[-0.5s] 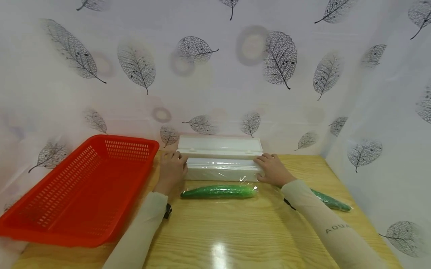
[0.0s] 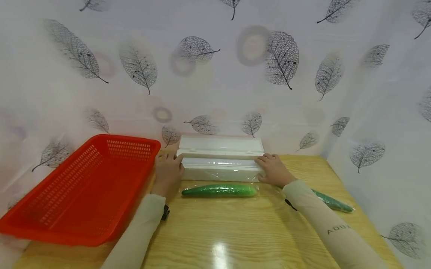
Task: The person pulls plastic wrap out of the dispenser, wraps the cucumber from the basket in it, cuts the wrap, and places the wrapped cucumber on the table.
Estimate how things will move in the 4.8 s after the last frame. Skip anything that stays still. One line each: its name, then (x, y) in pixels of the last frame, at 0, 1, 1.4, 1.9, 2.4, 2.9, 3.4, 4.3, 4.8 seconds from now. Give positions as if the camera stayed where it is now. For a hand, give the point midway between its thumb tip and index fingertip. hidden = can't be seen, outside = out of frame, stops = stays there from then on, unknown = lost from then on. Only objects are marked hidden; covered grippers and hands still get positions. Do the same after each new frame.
green cucumber: (220, 191) (220, 191) (220, 195) (221, 205) (220, 202) (221, 202) (221, 201) (221, 200) (220, 198)
clear plastic wrap sheet: (221, 185) (222, 185) (223, 188) (224, 197) (223, 195) (223, 195) (222, 195) stops
left hand: (180, 161) (220, 189) (217, 192) (216, 205) (215, 203) (216, 202) (204, 199) (187, 198) (188, 197)
right hand: (255, 167) (256, 167) (257, 170) (260, 172) (254, 196) (253, 206) (253, 206) (253, 206) (252, 198)

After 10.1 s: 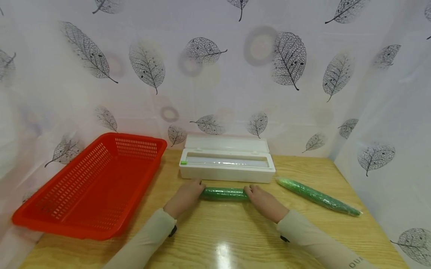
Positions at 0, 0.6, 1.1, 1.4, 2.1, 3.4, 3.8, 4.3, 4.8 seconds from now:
left hand: (201, 192) (201, 188) (196, 199) (196, 197) (201, 190) (200, 200) (201, 199) (197, 199) (198, 190)

